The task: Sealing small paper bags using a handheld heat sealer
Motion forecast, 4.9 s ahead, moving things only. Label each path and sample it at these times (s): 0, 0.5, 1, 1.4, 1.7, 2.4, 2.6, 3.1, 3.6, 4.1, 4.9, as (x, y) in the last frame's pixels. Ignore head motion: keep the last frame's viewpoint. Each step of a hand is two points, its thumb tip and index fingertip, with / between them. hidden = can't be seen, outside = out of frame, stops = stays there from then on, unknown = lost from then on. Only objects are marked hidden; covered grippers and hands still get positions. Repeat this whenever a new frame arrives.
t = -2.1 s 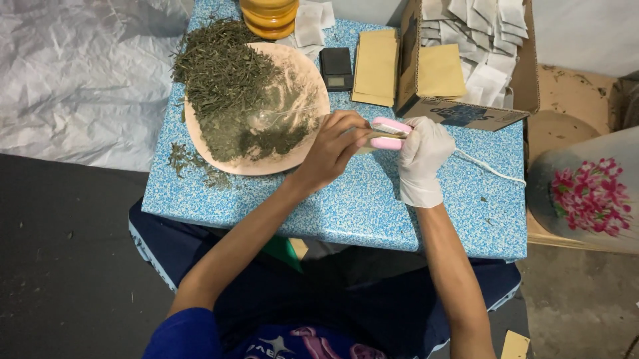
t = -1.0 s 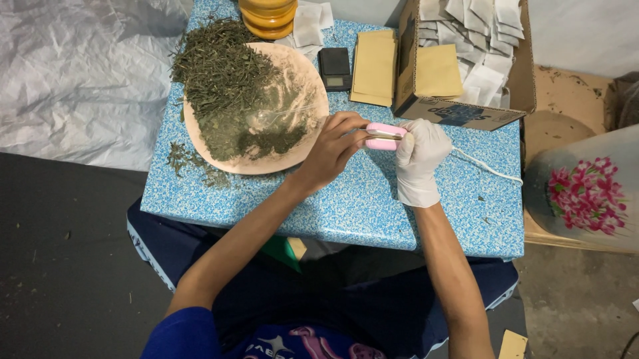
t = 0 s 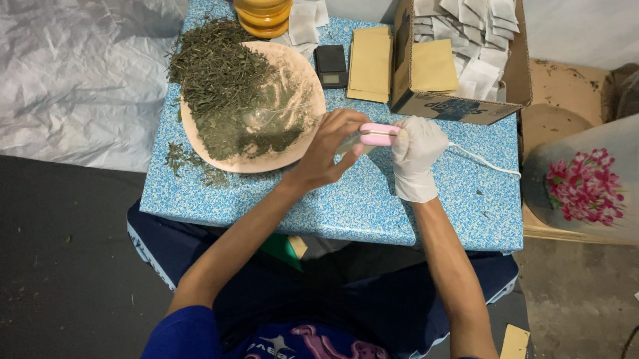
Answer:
pink handheld heat sealer: (381, 135) (370, 145) (384, 140) (383, 148) (382, 146) (384, 147) (383, 145) (383, 142) (380, 144) (391, 135) (397, 130)
small brown paper bag: (351, 143) hidden hidden hidden hidden hidden hidden hidden hidden (373, 137) (379, 143)
left hand: (363, 147)/(373, 131) (390, 161)/(364, 142) (399, 149)/(376, 140) (399, 153)/(381, 140) (397, 151)/(378, 140) (393, 155)/(377, 144) (398, 154)/(375, 141) (397, 149)/(374, 141) (394, 155)/(376, 142) (385, 140)/(386, 126) (392, 134)/(385, 135)
right hand: (399, 136)/(396, 134) (386, 144)/(388, 139) (403, 139)/(396, 133) (404, 147)/(400, 141) (397, 146)/(402, 136) (401, 137)/(408, 137) (402, 135)/(405, 137) (405, 137)/(403, 133) (408, 138)/(401, 137) (423, 128)/(408, 133) (434, 123)/(415, 127)

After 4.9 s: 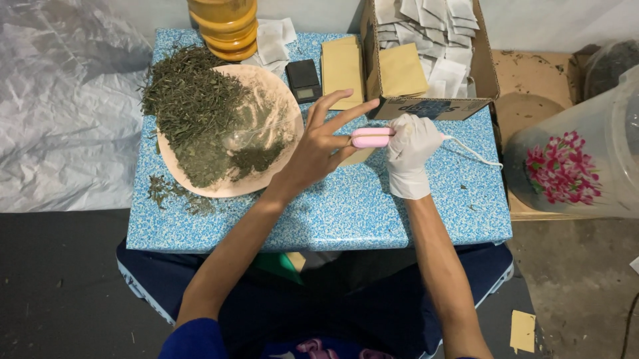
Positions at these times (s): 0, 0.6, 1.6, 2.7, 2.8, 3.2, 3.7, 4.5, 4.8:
pink handheld heat sealer: (373, 138) (379, 135) (406, 124) (390, 130) (378, 133) (369, 138) (383, 125) (369, 126) (363, 130)
small brown paper bag: (356, 153) (356, 153) (352, 141) (337, 133) (334, 133) (334, 132) (337, 129) (337, 131) (337, 138)
left hand: (368, 143)/(362, 145) (369, 143)/(361, 146) (352, 145)/(349, 135) (332, 115)/(328, 122) (329, 120)/(326, 124) (325, 120)/(324, 120) (320, 113)/(328, 120) (341, 123)/(344, 125) (340, 129)/(346, 128)
right hand: (408, 127)/(391, 132) (412, 126)/(396, 132) (423, 141)/(423, 123) (397, 144)/(391, 119) (384, 139)/(379, 121) (375, 126)/(375, 130) (362, 149)/(384, 100) (349, 140)/(371, 123) (342, 146)/(365, 124)

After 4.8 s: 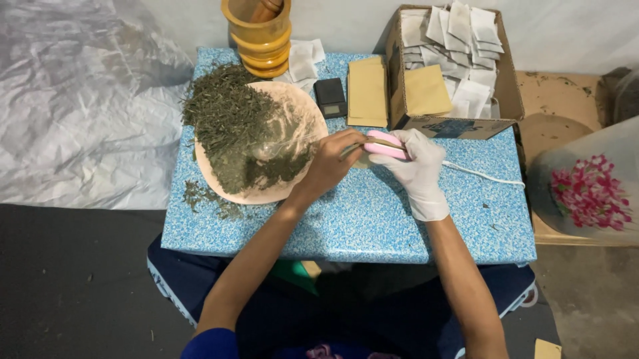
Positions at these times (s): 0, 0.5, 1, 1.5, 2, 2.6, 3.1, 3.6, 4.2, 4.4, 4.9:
pink handheld heat sealer: (387, 146) (389, 146) (388, 149) (380, 157) (377, 160) stops
left hand: (365, 144)/(371, 143) (365, 148)/(373, 144) (368, 152)/(376, 148) (382, 168)/(375, 149) (382, 167)/(368, 161) (384, 173)/(367, 161) (385, 171)/(367, 162) (383, 171)/(365, 162) (384, 167)/(368, 161) (385, 170)/(366, 160) (386, 174)/(368, 162)
right hand: (367, 160)/(390, 141) (367, 161)/(388, 141) (372, 163)/(392, 143) (364, 170)/(381, 151) (366, 165)/(381, 155) (411, 150)/(398, 150) (402, 156)/(405, 157) (402, 156)/(404, 159) (394, 154)/(401, 156) (393, 155)/(395, 153) (396, 155)/(399, 159)

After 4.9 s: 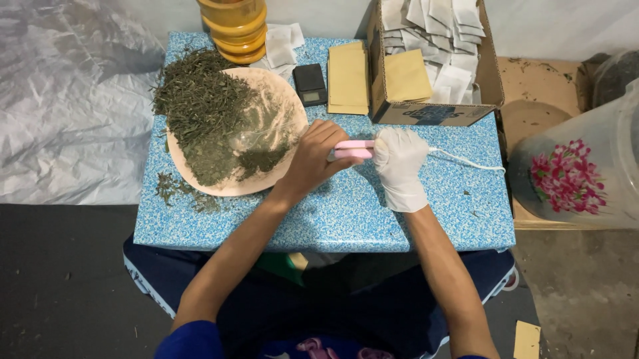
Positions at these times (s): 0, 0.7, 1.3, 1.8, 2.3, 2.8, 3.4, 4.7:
pink handheld heat sealer: (356, 150) (368, 145) (375, 140) (381, 137) (392, 130) (405, 121) (389, 122) (385, 132)
small brown paper bag: hidden (357, 160) (353, 154) (352, 149) (349, 144) (328, 131) (341, 137) (350, 154)
left hand: (364, 163)/(346, 150) (366, 151)/(375, 147) (364, 150)/(375, 141) (362, 145)/(371, 137) (351, 138)/(357, 135) (333, 130)/(332, 131) (333, 125)/(334, 134) (348, 153)/(342, 147)
right hand: (376, 143)/(380, 147) (391, 146)/(389, 142) (384, 129)/(396, 139) (399, 125)/(401, 137) (410, 120)/(413, 132) (400, 117)/(422, 128) (369, 144)/(393, 115) (367, 156)/(386, 126)

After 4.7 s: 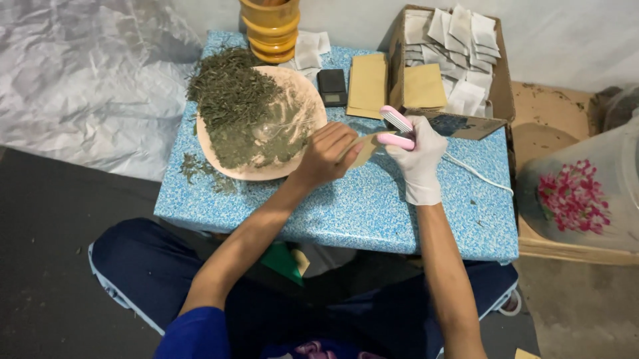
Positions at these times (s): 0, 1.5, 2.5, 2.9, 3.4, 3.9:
pink handheld heat sealer: (398, 131) (388, 124) (370, 118) stops
small brown paper bag: (364, 149) (362, 134) (355, 138) stops
left hand: (362, 147)/(357, 143) (361, 128)/(358, 120) (352, 126)/(356, 114) (349, 125)/(355, 121) (350, 122)/(355, 124) (353, 131)/(354, 122)
right hand: (380, 150)/(400, 127) (370, 132)/(397, 124) (356, 129)/(376, 118) (353, 130)/(378, 120) (354, 132)/(379, 120) (353, 136)/(378, 123)

